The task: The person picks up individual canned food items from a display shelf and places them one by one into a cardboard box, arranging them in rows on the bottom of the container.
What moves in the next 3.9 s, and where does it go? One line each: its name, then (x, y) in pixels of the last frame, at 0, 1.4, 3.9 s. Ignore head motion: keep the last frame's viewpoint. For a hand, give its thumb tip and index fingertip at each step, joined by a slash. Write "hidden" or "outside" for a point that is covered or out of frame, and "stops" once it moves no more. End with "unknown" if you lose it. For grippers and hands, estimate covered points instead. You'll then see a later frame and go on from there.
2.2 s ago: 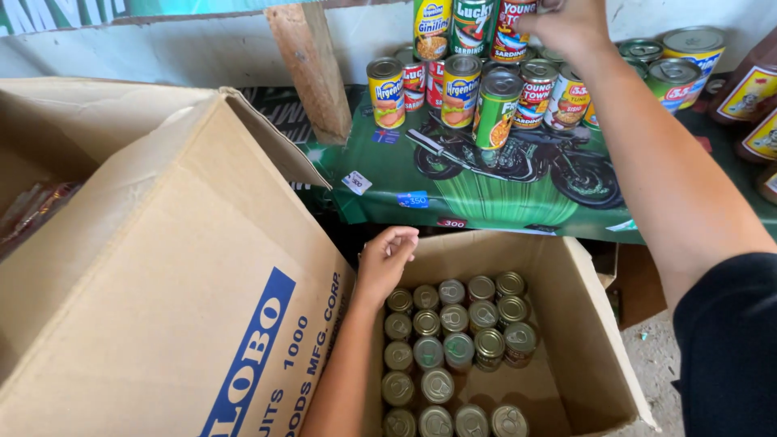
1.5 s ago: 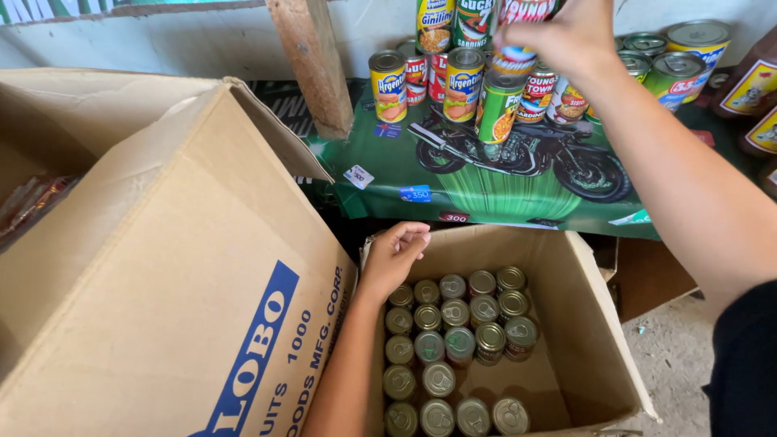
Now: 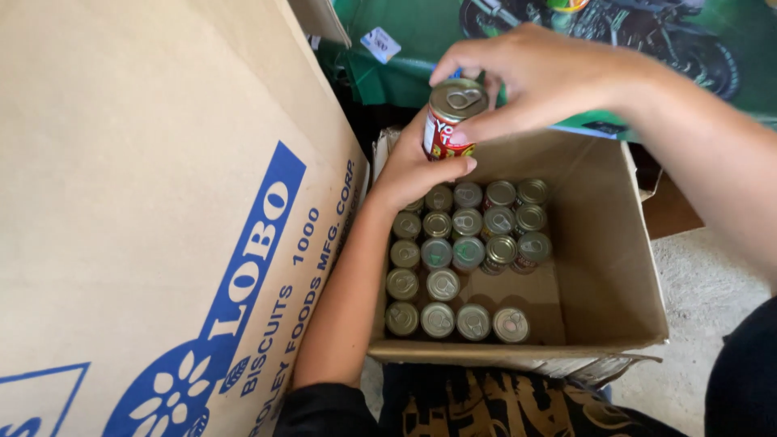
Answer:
red Young's Town sardine can: (453, 120) (469, 286) (473, 270)
left hand: (472, 164)/(462, 97) (455, 128)/(444, 134) (479, 144)/(476, 123)
right hand: (463, 134)/(446, 78) (481, 285)/(456, 270) (618, 26)/(627, 3)

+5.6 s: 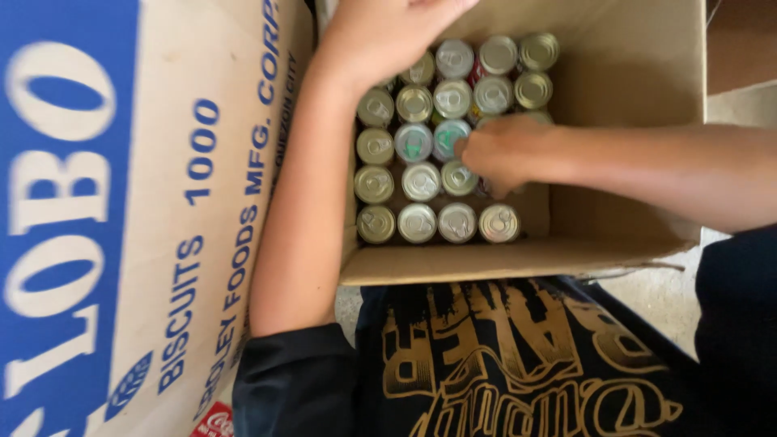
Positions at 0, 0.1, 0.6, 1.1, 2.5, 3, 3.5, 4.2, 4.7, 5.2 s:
green sardine can: hidden hidden hidden hidden hidden hidden (615, 29) (540, 190) (532, 195) (545, 183)
left hand: outside/(451, 2) outside/(453, 4) (470, 2)/outside (465, 10)/outside (476, 24)/outside (480, 19)/outside (482, 30)/outside (475, 7)/(434, 31) unknown
right hand: (505, 192)/(490, 167) (501, 195)/(482, 167) (453, 165)/(461, 135) outside unknown

